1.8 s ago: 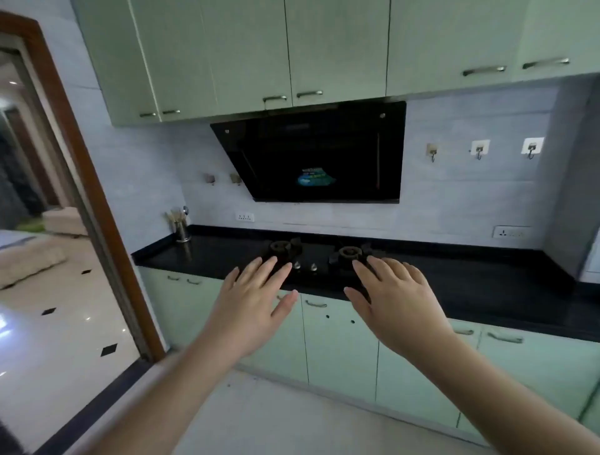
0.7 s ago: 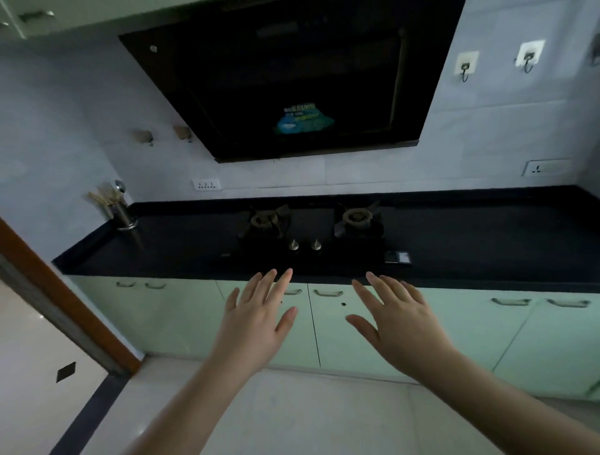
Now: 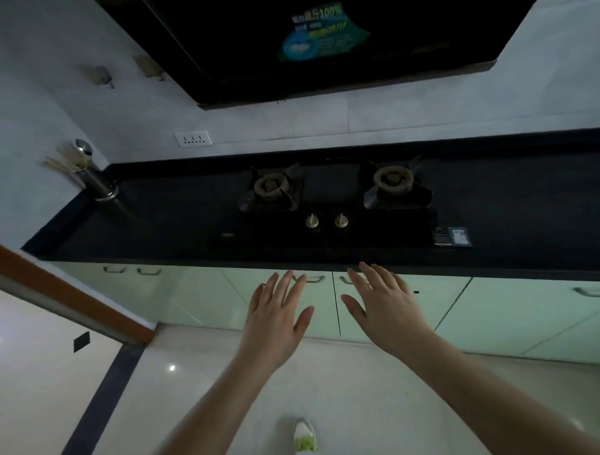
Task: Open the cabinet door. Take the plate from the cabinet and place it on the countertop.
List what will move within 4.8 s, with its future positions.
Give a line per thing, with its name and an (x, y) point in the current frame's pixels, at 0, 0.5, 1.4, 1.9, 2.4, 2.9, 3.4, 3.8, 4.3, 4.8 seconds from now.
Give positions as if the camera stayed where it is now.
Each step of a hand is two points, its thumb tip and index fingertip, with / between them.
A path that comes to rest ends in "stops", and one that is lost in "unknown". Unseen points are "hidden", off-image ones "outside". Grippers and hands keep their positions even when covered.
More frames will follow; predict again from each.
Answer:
light green cabinet door: (300, 305) (300, 305) (279, 307) (283, 311) (262, 327) (243, 321) (245, 335) (240, 340) (222, 345) (216, 338)
light green cabinet door: (422, 305) (422, 305) (397, 303) (405, 311) (425, 336) (439, 357) (479, 356) (464, 354) stops
left hand: (310, 305)/(301, 277) (297, 293)/(297, 281) (321, 287)/(316, 278) (318, 312)/(308, 304) (274, 357)/(259, 362) (230, 397)/(231, 385) (240, 391)/(240, 378) (224, 399)/(226, 380) (184, 410)/(187, 380) (192, 399)/(197, 377)
right hand: (345, 294)/(350, 268) (308, 289)/(318, 270) (343, 294)/(350, 280) (345, 324)/(356, 310) (373, 362)/(396, 365) (416, 415)/(428, 390) (474, 431)/(503, 413) (403, 385)/(413, 360) (315, 397)/(323, 365) (297, 395)/(309, 363)

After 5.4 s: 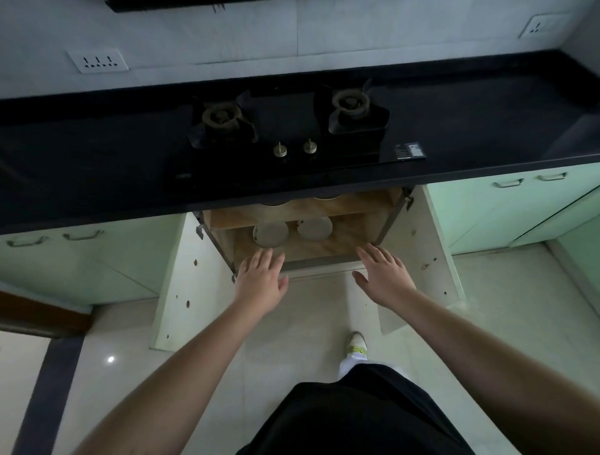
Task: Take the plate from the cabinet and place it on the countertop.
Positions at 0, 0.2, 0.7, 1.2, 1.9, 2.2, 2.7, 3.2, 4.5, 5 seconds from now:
white plate with cartoon print: (326, 197) (326, 197) (326, 197) (326, 197) (326, 197) (326, 197) (324, 193) (328, 207) (325, 221) (320, 239)
left hand: (287, 273)/(281, 249) (296, 258)/(289, 239) (314, 236)/(308, 220) (309, 229)/(306, 216) (313, 212)/(309, 198) (308, 195)/(307, 194) (310, 192)/(311, 194) (310, 205)/(312, 204) (301, 218)/(304, 217) (292, 248)/(294, 250)
right hand: (352, 270)/(360, 244) (348, 260)/(353, 236) (340, 230)/(343, 210) (327, 229)/(331, 214) (332, 215)/(337, 205) (340, 200)/(343, 198) (342, 191)/(340, 193) (344, 209)/(347, 206) (352, 215)/(347, 212) (352, 234)/(346, 230)

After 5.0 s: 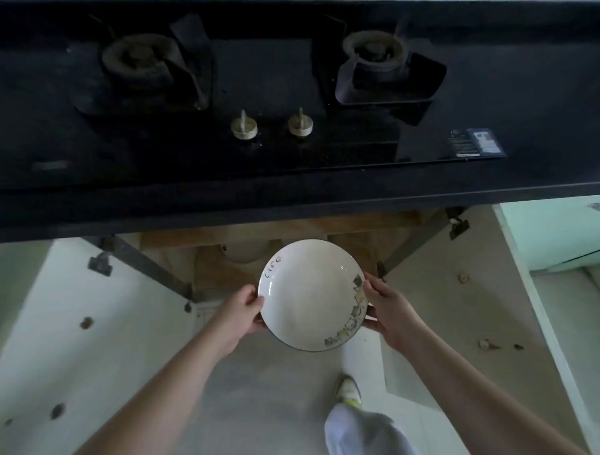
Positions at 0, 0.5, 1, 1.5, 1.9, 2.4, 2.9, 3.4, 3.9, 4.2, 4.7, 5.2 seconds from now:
white plate with cartoon print: (312, 295) (216, 402) hidden hidden hidden hidden hidden hidden hidden hidden outside outside
left hand: (262, 298)/(267, 302) (121, 397)/(144, 384) unknown
right hand: (365, 280)/(356, 274) (336, 341)/(316, 324) unknown

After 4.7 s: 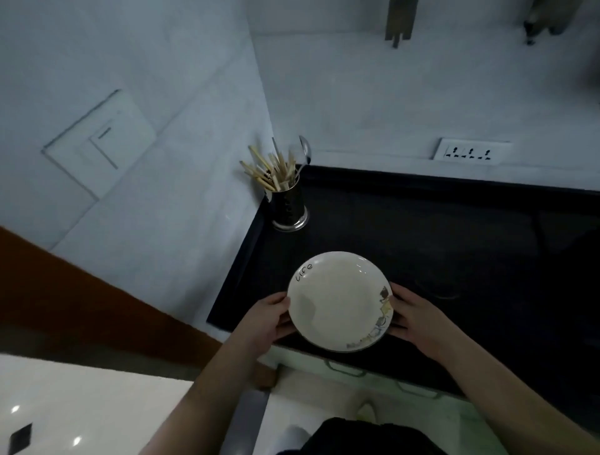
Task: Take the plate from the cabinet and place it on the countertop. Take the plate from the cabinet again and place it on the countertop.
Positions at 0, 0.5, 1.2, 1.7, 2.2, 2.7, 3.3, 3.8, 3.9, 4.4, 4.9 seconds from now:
white plate with cartoon print: (339, 301) (326, 276) (321, 274) stops
left hand: (292, 297)/(296, 295) (285, 274)/(290, 270) (282, 268)/(288, 264) (276, 262)/(279, 261) (292, 274)/(290, 264) (274, 314)/(268, 285) (240, 394)/(250, 340) outside outside unknown
right hand: (386, 294)/(378, 282) (360, 273)/(362, 267) (357, 279)/(357, 269) (356, 274)/(360, 272) (363, 265)/(359, 263) (349, 302)/(356, 275) (308, 420)/(335, 376) outside outside unknown

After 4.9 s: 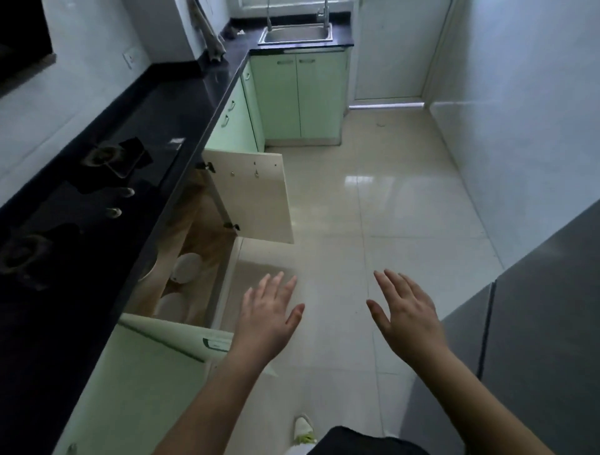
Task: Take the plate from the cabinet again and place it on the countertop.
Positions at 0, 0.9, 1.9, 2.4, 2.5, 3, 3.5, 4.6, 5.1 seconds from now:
left hand: (300, 301)/(292, 272) (298, 194)/(287, 186) (199, 184)/(184, 187) (193, 195)/(174, 202) (195, 195)/(175, 203) (207, 222)/(190, 233) (193, 226)/(182, 241) (170, 264)/(155, 269) (136, 271)/(115, 277)
right hand: (370, 300)/(379, 271) (358, 188)/(360, 173) (232, 168)/(222, 160) (203, 172)/(190, 172) (200, 174)/(185, 176) (211, 197)/(189, 194) (204, 207)/(186, 205) (181, 253)/(169, 252) (150, 247)/(139, 241)

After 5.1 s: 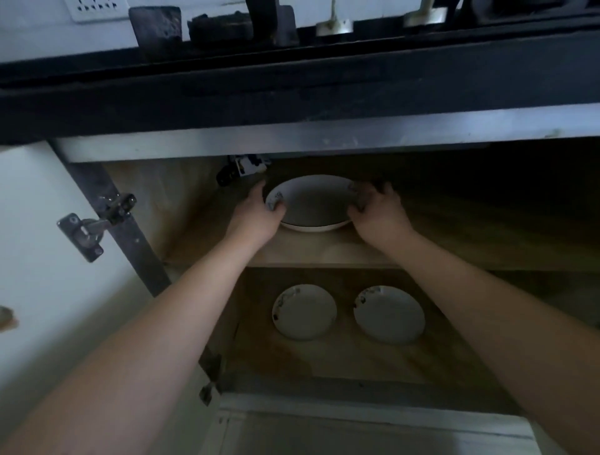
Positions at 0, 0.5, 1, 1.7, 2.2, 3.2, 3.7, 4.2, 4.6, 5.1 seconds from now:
white plate with cartoon print: (315, 202) (315, 204) (317, 222) (305, 381) hidden hidden hidden hidden hidden hidden
left hand: (283, 200)/(262, 177) (278, 214)/(279, 208) (280, 230)/(268, 211) outside/(173, 354) unknown
right hand: (349, 205)/(357, 183) (361, 207)/(359, 210) (362, 208)/(362, 215) (541, 444)/(467, 369) unknown

